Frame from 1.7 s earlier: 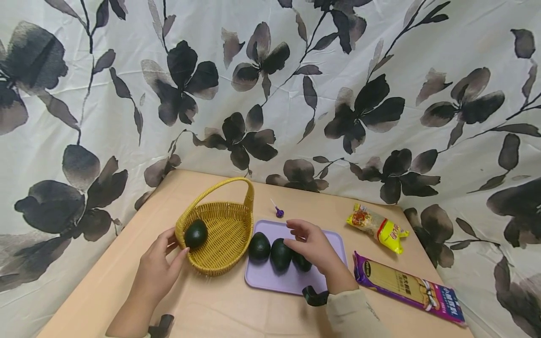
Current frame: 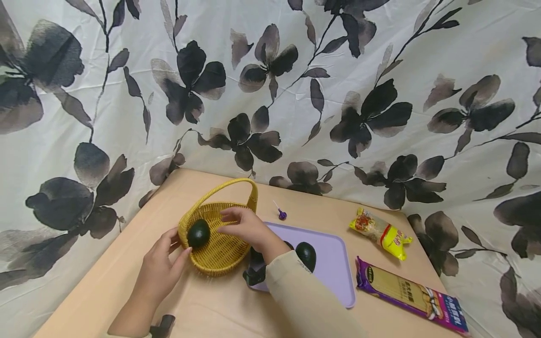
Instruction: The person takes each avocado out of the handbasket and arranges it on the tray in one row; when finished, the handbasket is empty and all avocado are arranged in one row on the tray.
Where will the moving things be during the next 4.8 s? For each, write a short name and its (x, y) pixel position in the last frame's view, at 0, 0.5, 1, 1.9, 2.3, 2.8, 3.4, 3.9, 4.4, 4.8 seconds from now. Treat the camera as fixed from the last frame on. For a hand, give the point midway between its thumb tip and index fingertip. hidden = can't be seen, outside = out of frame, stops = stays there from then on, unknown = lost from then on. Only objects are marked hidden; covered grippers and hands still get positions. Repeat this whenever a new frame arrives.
dark green avocado: (199, 234) (199, 234) (199, 234) (199, 235) (199, 236) (205, 231) (215, 225) (228, 223) (251, 224) (269, 224)
right hand: (215, 222) (204, 226) (199, 227) (186, 231) (185, 230) (193, 224) (204, 218) (219, 215) (243, 216) (263, 216)

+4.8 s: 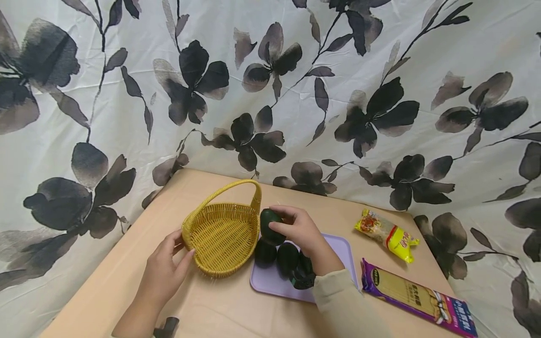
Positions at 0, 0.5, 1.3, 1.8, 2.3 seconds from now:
dark green avocado: (272, 226) (295, 233) (325, 245) (334, 257) (332, 265)
right hand: (267, 217) (292, 222) (324, 235) (333, 246) (330, 254)

